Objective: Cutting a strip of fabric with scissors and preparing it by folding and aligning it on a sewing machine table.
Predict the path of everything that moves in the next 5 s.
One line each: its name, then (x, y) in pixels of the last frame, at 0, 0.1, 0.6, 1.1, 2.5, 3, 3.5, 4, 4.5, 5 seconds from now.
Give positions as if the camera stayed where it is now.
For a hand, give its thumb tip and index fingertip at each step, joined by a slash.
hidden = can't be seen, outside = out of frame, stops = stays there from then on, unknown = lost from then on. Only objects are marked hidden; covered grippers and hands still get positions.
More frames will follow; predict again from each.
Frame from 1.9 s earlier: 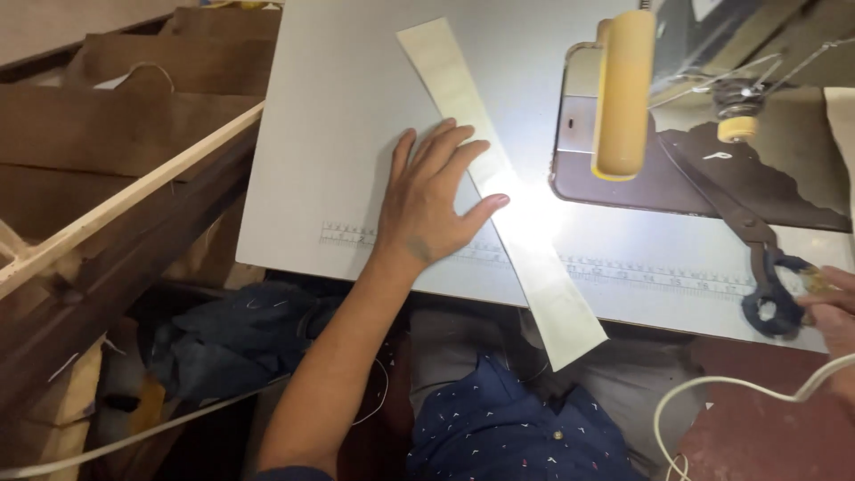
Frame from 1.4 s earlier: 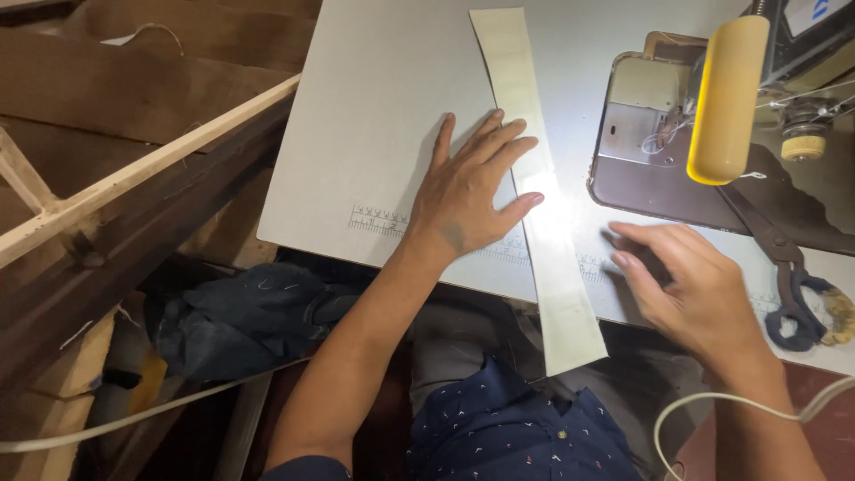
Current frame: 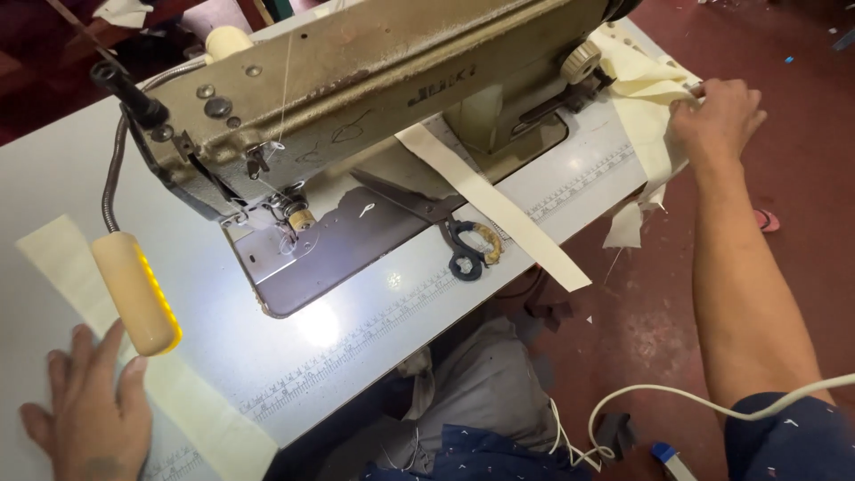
cream collar-shaped fabric strip with flared ends: (144, 358) (130, 362) (132, 385) stops
large pale yellow fabric piece: (648, 114) (669, 101) (504, 273) (317, 370) (157, 328) (208, 301) (210, 286) (187, 287) (182, 306) (218, 293)
left hand: (133, 364)/(121, 326) (115, 371)/(99, 332) (411, 401)/(364, 317) (255, 433)/(253, 417) (126, 258)/(105, 229) (123, 191)/(110, 199) (66, 208)/(45, 194) outside (106, 213)/(84, 195) (95, 183)/(72, 188)
right hand: (683, 99)/(698, 88) (726, 60)/(735, 59) (562, 310)/(539, 287) (415, 244)/(482, 274) (296, 430)/(257, 395) (349, 371)/(361, 343) (334, 362)/(341, 304) (364, 378)/(346, 354) outside/(266, 427) (360, 391)/(362, 332)

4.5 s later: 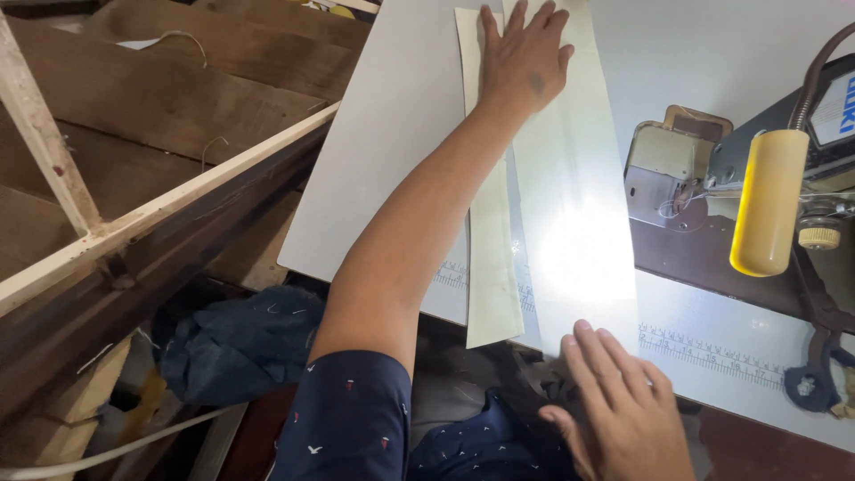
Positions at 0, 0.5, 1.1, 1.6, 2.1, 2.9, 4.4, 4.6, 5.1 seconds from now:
cream collar-shaped fabric strip with flared ends: (489, 207) (489, 207) (489, 207) (489, 207) (480, 178) (590, 161) (594, 191) (602, 195) (640, 250)
large pale yellow fabric piece: (572, 180) (573, 187) (574, 177) (566, 192) (560, 176) (542, 181) (543, 209) (545, 224) (598, 248)
left hand: (567, 46)/(562, 15) (585, 13)/(557, 1) outside (548, 25)/(543, 44) (467, 7)/(484, 9) outside (590, 122)/(572, 76) (592, 150)/(583, 87) (636, 251)/(636, 173)
right hand: (538, 410)/(564, 339) (609, 375)/(653, 336) (624, 416)/(619, 381) (570, 397)/(581, 346) (531, 393)/(547, 326) (618, 347)/(599, 329) (605, 364)/(619, 325) (678, 351)/(693, 321) (774, 355)/(788, 332)

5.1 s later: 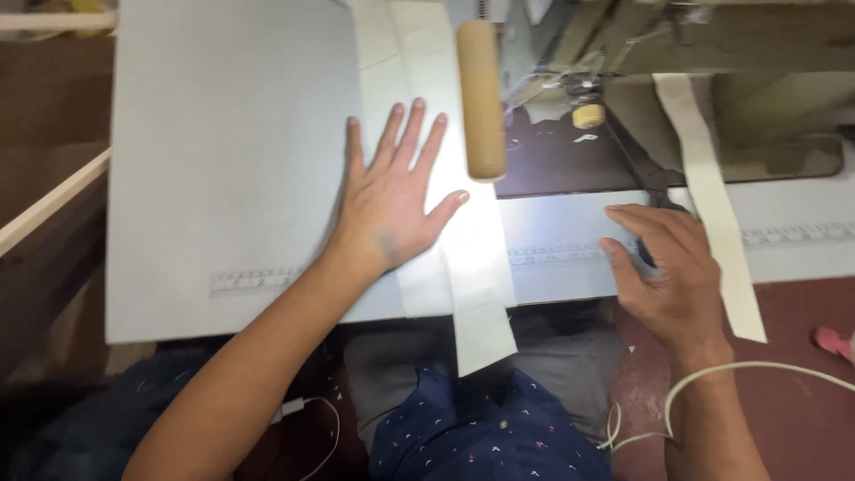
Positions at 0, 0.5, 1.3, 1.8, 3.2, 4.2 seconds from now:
large pale yellow fabric piece: (421, 200) (460, 109) (434, 163) (417, 164) (417, 164) (401, 144)
narrow cream fabric band: (711, 200) (711, 200) (711, 200) (711, 200) (463, 328) (275, 173)
left hand: (465, 188)/(439, 112) (469, 182)/(448, 104) (468, 182)/(451, 111) (424, 164)/(396, 91) (452, 279)/(482, 265) (447, 215)/(441, 148)
right hand: (609, 237)/(612, 212) outside unknown

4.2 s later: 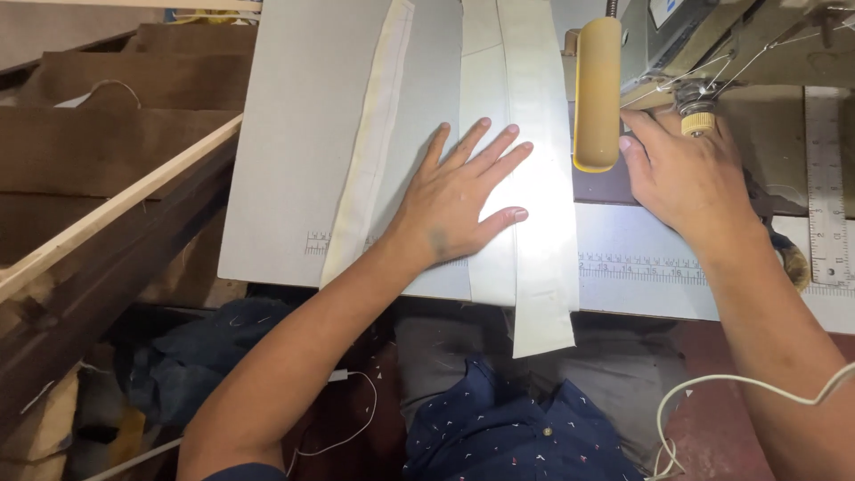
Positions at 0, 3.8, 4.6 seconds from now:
cream collar-shaped fabric strip with flared ends: (540, 167) (591, 207) (591, 207)
large pale yellow fabric piece: (489, 134) (546, 131) (546, 131)
narrow cream fabric band: (370, 147) (373, 169) (610, 168)
left hand: (524, 208)/(528, 143) (389, 148)/(370, 145) (520, 86)/(501, 93)
right hand: (632, 145)/(623, 119) (565, 300)/(543, 272) (677, 227)/(663, 210)

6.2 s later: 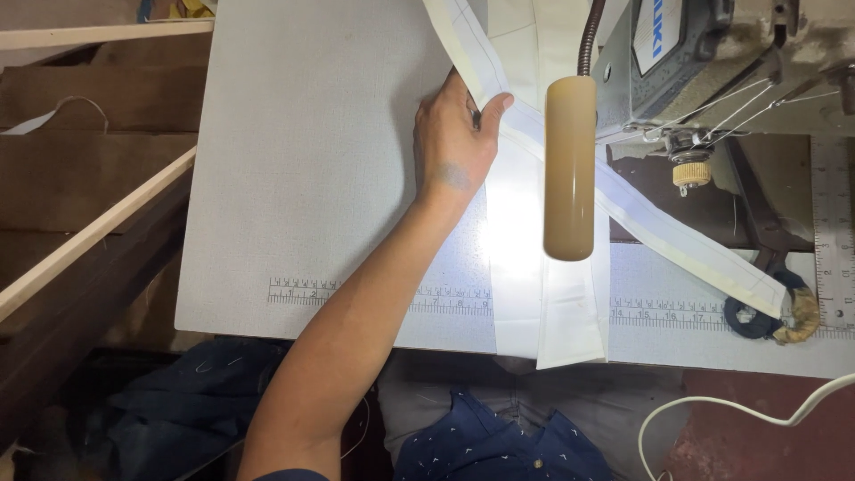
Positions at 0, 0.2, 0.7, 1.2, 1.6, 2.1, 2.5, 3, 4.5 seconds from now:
cream collar-shaped fabric strip with flared ends: (569, 274) (569, 274) (569, 274) (569, 274) (569, 274) (569, 274) (569, 274) (576, 202) (575, 201)
large pale yellow fabric piece: (516, 194) (516, 194) (516, 194) (516, 194) (516, 194) (516, 194) (516, 194) (562, 203) (569, 202)
narrow cream fabric band: (597, 176) (598, 180) (599, 181) (599, 181) (595, 195) (584, 214) (584, 204) stops
left hand: (505, 94)/(479, 112) (503, 97)/(479, 107) (504, 98)/(477, 111) (505, 94)/(473, 110) (545, 48)/(518, 35) (519, 174)/(545, 146) (563, 258)/(577, 223) (568, 263)/(575, 245) (579, 278)/(586, 246)

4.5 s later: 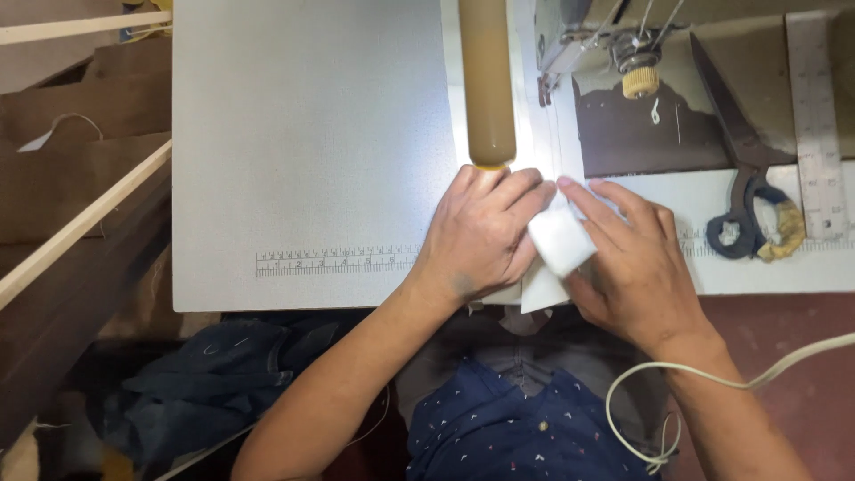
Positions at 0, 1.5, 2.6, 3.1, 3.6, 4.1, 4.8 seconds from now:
cream collar-shaped fabric strip with flared ends: (532, 138) (530, 139) (506, 184) (500, 162) (498, 127) (494, 106) (525, 103)
large pale yellow fabric piece: (521, 138) (467, 126) (482, 138) (483, 129) (485, 122) (478, 126) (514, 131)
narrow cream fabric band: (550, 144) (547, 152) (562, 235) (566, 225) (579, 212) (544, 144) (554, 129)
left hand: (546, 217)/(552, 185) (534, 213)/(547, 175) (537, 210)/(531, 144) (534, 192)/(535, 118) (537, 168)/(540, 95) (538, 188)/(529, 185) (533, 193)/(553, 172)
right hand: (569, 265)/(562, 200) (551, 252)/(558, 189) (542, 248)/(550, 213) (538, 227)/(549, 202) (544, 211)/(546, 161) (562, 240)/(565, 205) (560, 236)/(563, 209)

